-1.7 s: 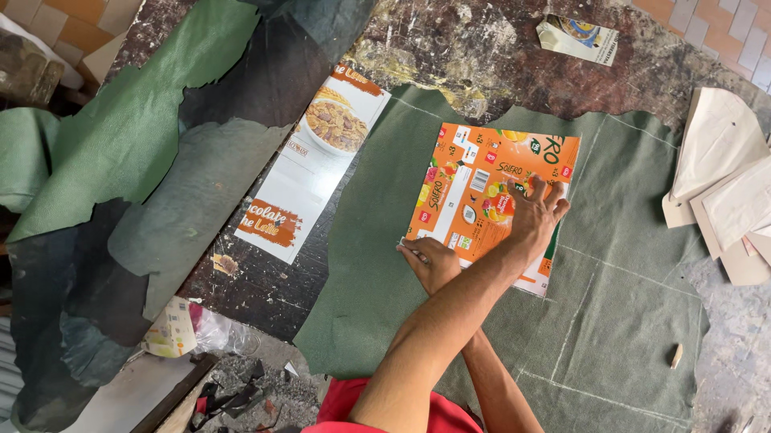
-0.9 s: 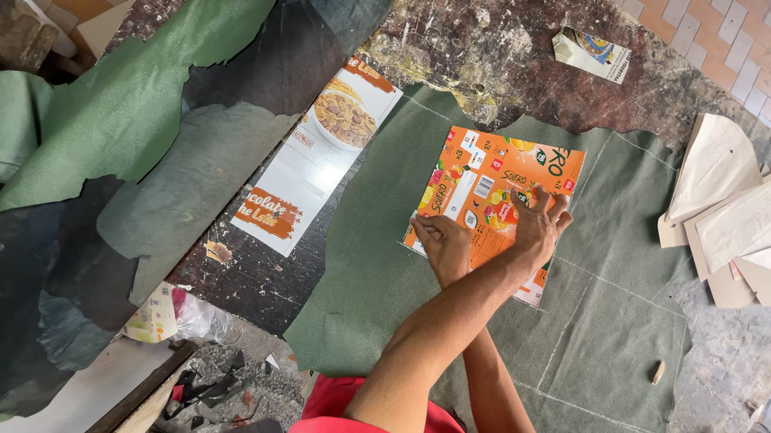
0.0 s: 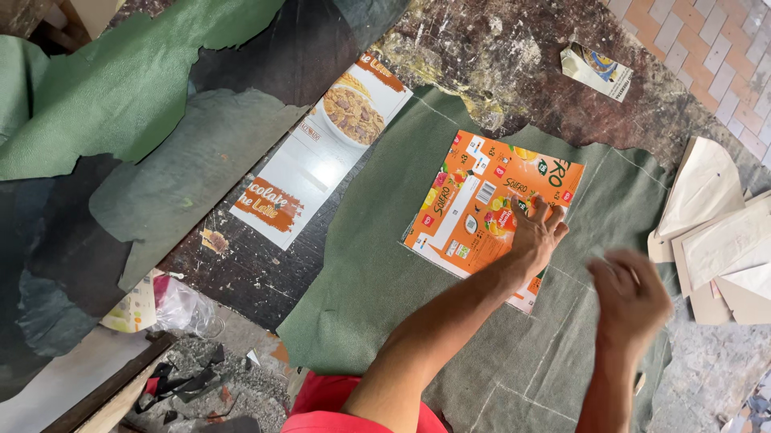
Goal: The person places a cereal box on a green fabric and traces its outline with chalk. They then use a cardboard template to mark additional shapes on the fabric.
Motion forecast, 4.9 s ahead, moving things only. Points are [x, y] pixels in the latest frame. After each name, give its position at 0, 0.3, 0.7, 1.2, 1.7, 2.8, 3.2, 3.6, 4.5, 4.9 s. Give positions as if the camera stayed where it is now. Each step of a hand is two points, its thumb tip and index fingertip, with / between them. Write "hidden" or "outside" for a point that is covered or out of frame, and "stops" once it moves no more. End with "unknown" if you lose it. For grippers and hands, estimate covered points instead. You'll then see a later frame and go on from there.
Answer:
small white chalk piece: [595, 255] hidden hidden hidden hidden hidden hidden hidden [477, 126] [465, 128]
left hand: [514, 256]/[564, 226] [554, 266]/[558, 222] [547, 272]/[558, 221] [550, 261]/[556, 219] [537, 259]/[557, 227] [544, 252]/[555, 221] [547, 256]/[556, 221] [553, 257]/[559, 218] [545, 263]/[553, 223] [544, 245]/[552, 215]
right hand: [597, 264]/[607, 256] [428, 226]/[421, 217] [423, 229]/[411, 222] [449, 174]/[435, 169] [460, 134]/[455, 127] [455, 151]/[449, 146] [456, 157]/[451, 152] [455, 158]/[447, 151] [478, 127]/[474, 120] [466, 130]/[461, 121]

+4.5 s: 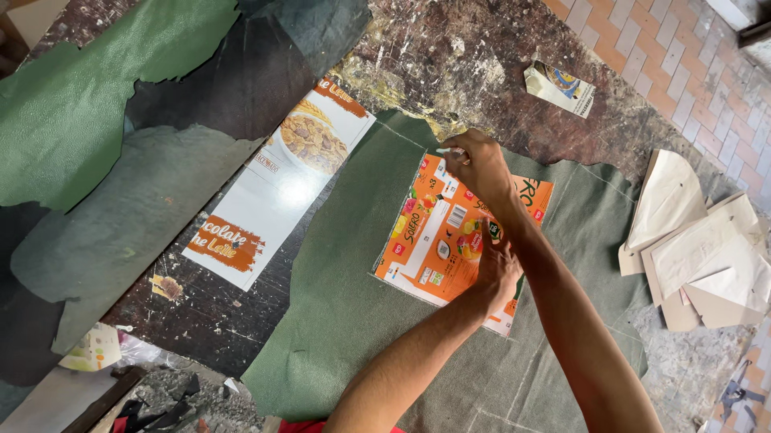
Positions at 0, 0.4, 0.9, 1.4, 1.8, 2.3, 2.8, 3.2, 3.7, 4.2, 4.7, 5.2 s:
orange cardboard template with plain back: [465, 239] [463, 239] [458, 240] [457, 240] [456, 239] [456, 238] [455, 238] [456, 239] [459, 235] [461, 237] [475, 244] [478, 248]
small white chalk piece: [443, 150] [431, 152] [489, 169] [470, 162] [515, 172] [511, 165] [491, 167] [537, 178] [568, 184] [533, 318] outside outside
left hand: [520, 285]/[525, 243] [517, 267]/[525, 234] [510, 271]/[538, 234] [511, 277]/[538, 240] [506, 270]/[534, 236] [499, 273]/[531, 238] [503, 272]/[534, 237] [496, 267]/[534, 237] [488, 263]/[532, 239] [492, 263]/[535, 238] [485, 301]/[531, 242] [460, 244]/[487, 155]
right hand: [445, 151]/[441, 144] [432, 155]/[427, 145] [494, 173]/[489, 161] [471, 169]/[470, 157] [512, 181]/[509, 164] [511, 169]/[510, 158] [496, 173]/[489, 159] [536, 179]/[532, 170] [565, 182]/[558, 172] [575, 323]/[585, 318] outside outside

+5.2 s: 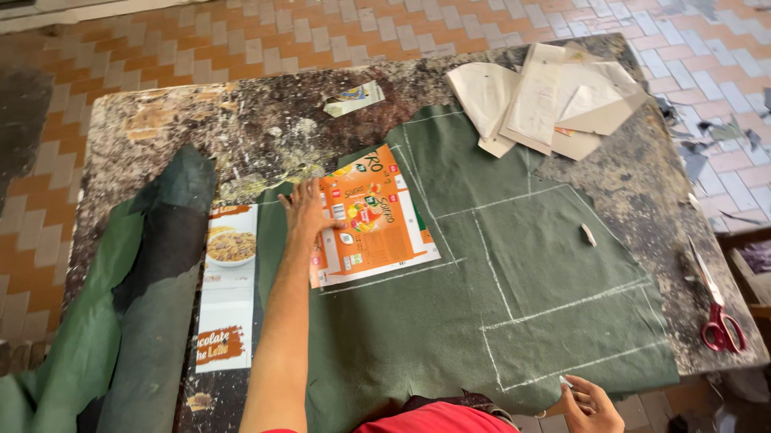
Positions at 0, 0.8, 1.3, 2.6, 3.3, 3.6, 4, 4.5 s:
orange cardboard template with plain back: [367, 221] [378, 240] [326, 318] [369, 299] [430, 293] [444, 335] [424, 304] [419, 275]
small white chalk piece: [565, 381] [546, 352] [510, 336] [530, 289] hidden hidden hidden hidden
green leather sheet with chalk outlines: [455, 267] [455, 267] [455, 267] [462, 229] stops
left hand: [352, 228]/[317, 169] [330, 301]/[342, 289] [325, 396]/[312, 370] [337, 365]/[371, 335] [402, 357]/[421, 331] [387, 351]/[415, 349] [359, 342]/[368, 316] [378, 331]/[360, 314]
right hand: [559, 387]/[560, 378] [545, 360]/[549, 349] [510, 344]/[511, 331] [529, 291]/[539, 284] [523, 307]/[514, 301] [514, 306]/[495, 313] [488, 281]/[481, 286] [475, 299]/[473, 305]

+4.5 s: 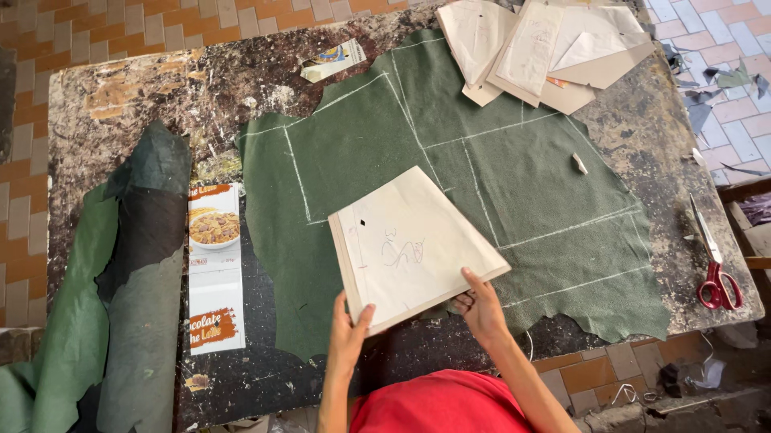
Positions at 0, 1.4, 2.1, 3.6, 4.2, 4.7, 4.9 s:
orange cardboard template with plain back: [410, 248] [401, 240] [373, 263] [373, 236] [387, 241] [346, 133] [350, 148]
small white chalk piece: hidden hidden [470, 272] [493, 284] stops
left hand: [370, 307]/[352, 290] [331, 302]/[324, 293] [330, 277]/[310, 254] [320, 282]/[353, 265] [324, 262]/[324, 252] [291, 137]/[284, 138] [300, 156]/[292, 156]
right hand: [468, 270]/[467, 275] [469, 284]/[477, 292] [467, 278]/[467, 272] [480, 279]/[476, 272] stops

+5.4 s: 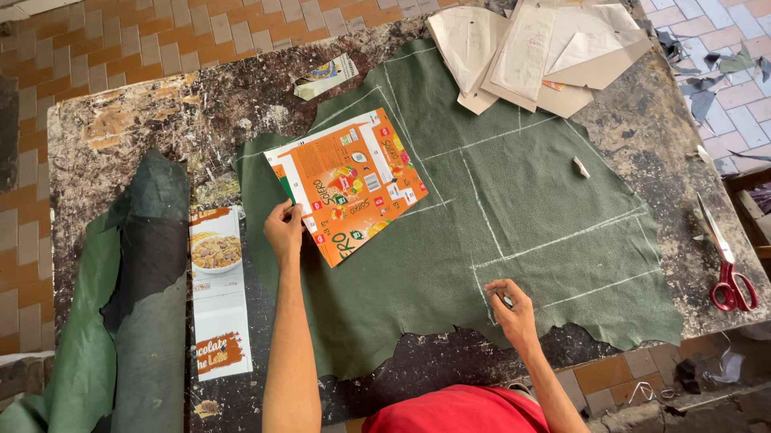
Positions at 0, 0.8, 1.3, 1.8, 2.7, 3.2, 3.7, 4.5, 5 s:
orange cardboard template with plain back: [348, 183] [349, 175] [347, 175] [350, 181] [428, 296] [400, 343] [398, 284] [373, 305] [371, 264]
small white chalk piece: [506, 300] [506, 300] [506, 300] [506, 299] hidden hidden hidden hidden [460, 274]
left hand: [299, 201]/[293, 194] [303, 191]/[296, 197] [310, 197]/[294, 187] [312, 245]/[293, 232] [366, 330]/[376, 322] [319, 346]/[320, 351] [308, 347]/[317, 325] [325, 324]/[301, 304] [330, 305]/[310, 280]
right hand: [491, 293]/[487, 289] [491, 291]/[488, 289] [492, 292]/[488, 290] [491, 292]/[488, 289] [500, 300]/[501, 280] [479, 310]/[463, 318] [455, 307]/[452, 290] [445, 313]/[443, 300] [438, 284]/[440, 258]

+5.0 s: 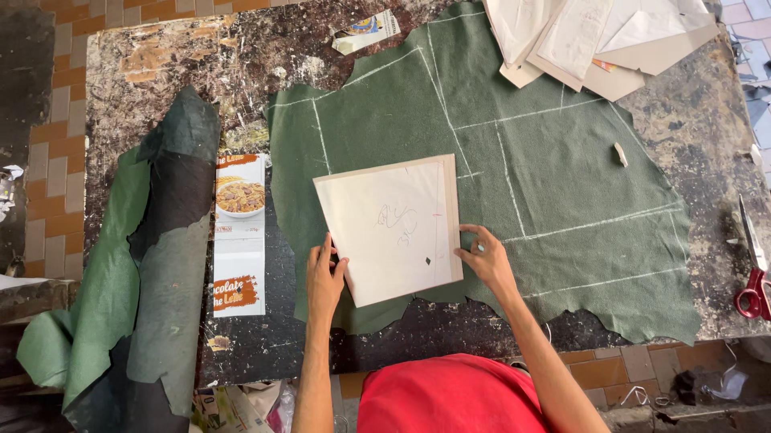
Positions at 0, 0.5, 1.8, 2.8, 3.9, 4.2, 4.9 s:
orange cardboard template with plain back: [392, 226] [394, 231] [367, 122] [297, 177] [384, 138] [398, 179] [372, 188]
small white chalk piece: [479, 247] [483, 250] [488, 292] hidden [501, 312] hidden hidden
left hand: [346, 262]/[329, 235] [337, 267]/[347, 251] [310, 143]/[308, 136] [321, 281]/[315, 274] [386, 198]/[399, 183] [341, 201]/[353, 199] [412, 243]/[418, 228]
right hand: [456, 254]/[461, 229] [464, 258]/[463, 232] [468, 289]/[469, 280] [510, 283]/[486, 284] [493, 292]/[477, 309] stops

